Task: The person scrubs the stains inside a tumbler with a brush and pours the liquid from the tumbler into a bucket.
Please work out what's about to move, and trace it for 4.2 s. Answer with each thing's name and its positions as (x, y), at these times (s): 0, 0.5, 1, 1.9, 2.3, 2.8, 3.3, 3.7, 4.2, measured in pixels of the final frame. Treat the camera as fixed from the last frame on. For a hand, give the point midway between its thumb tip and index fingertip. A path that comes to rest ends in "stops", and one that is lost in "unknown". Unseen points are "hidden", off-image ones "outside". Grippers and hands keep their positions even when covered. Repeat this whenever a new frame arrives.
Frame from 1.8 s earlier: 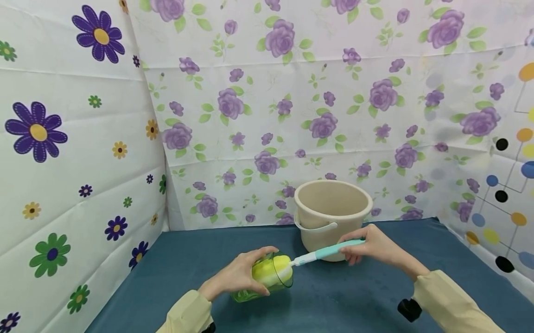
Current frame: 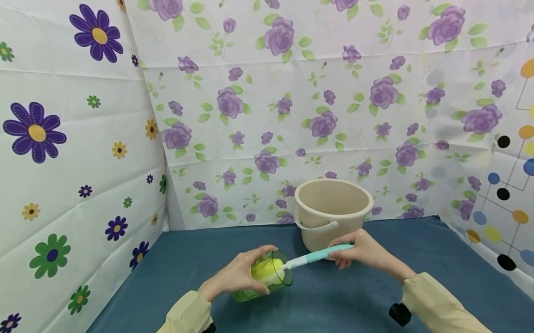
yellow sponge brush with teal handle: (302, 260) (303, 263) (306, 259) (310, 254) (312, 259) (315, 252) (318, 256) (319, 248) (324, 251)
right hand: (325, 251) (327, 251) (331, 248) (337, 241) (341, 245) (343, 239) (349, 241) (350, 235) (356, 237)

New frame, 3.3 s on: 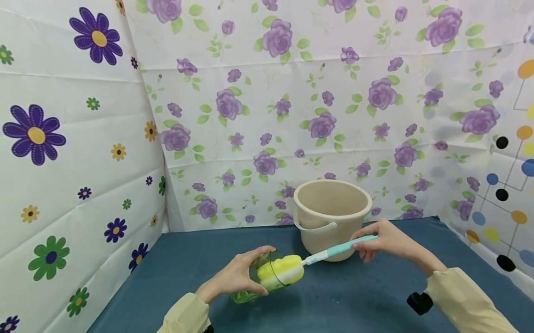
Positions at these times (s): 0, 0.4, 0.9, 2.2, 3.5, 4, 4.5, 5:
yellow sponge brush with teal handle: (317, 257) (318, 249) (323, 251) (322, 250) (323, 251) (316, 257) (307, 259) (300, 261)
right hand: (348, 242) (349, 236) (354, 238) (353, 238) (354, 238) (346, 243) (335, 246) (324, 249)

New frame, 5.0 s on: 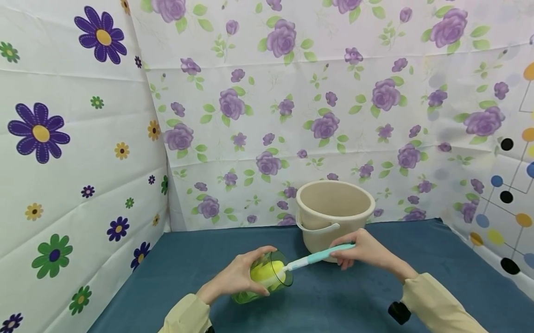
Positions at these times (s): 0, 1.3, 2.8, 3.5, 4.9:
yellow sponge brush with teal handle: (303, 262) (299, 263) (306, 258) (310, 259) (321, 248)
right hand: (327, 250) (319, 252) (333, 245) (340, 245) (353, 236)

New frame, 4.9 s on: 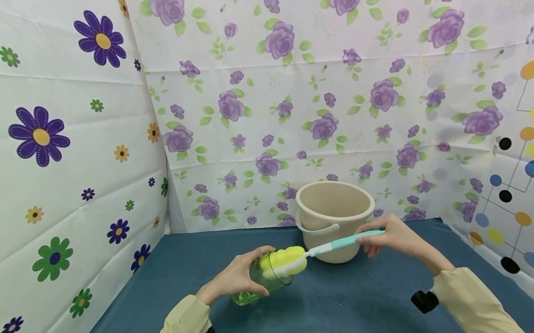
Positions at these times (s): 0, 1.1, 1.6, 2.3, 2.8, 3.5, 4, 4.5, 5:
yellow sponge brush with teal handle: (321, 249) (325, 249) (329, 248) (326, 255) (311, 259) (304, 262) (299, 263) stops
right hand: (353, 236) (358, 236) (359, 236) (357, 241) (341, 244) (329, 249) (322, 250) stops

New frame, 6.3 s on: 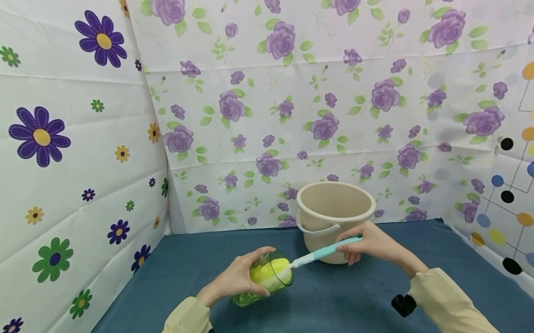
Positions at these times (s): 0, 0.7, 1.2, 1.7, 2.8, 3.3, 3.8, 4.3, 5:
yellow sponge brush with teal handle: (306, 258) (310, 259) (316, 252) (320, 255) (321, 250) (322, 256) (322, 260) (320, 255) (316, 260)
right hand: (334, 245) (340, 244) (345, 239) (350, 240) (351, 237) (353, 244) (354, 246) (351, 243) (345, 248)

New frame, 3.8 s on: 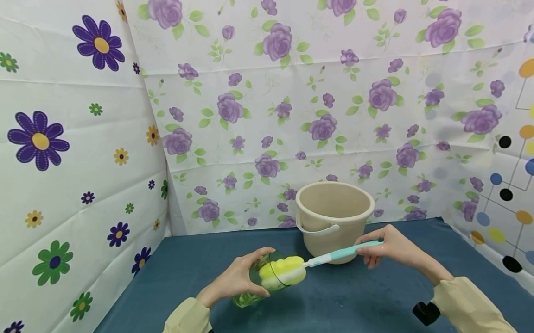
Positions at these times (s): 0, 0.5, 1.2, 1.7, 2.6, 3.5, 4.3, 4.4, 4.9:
yellow sponge brush with teal handle: (321, 260) (319, 255) (315, 260) (307, 264) (300, 266) stops
right hand: (352, 246) (350, 243) (344, 248) (335, 251) (322, 255) (319, 256) (321, 257) (321, 255) (325, 254)

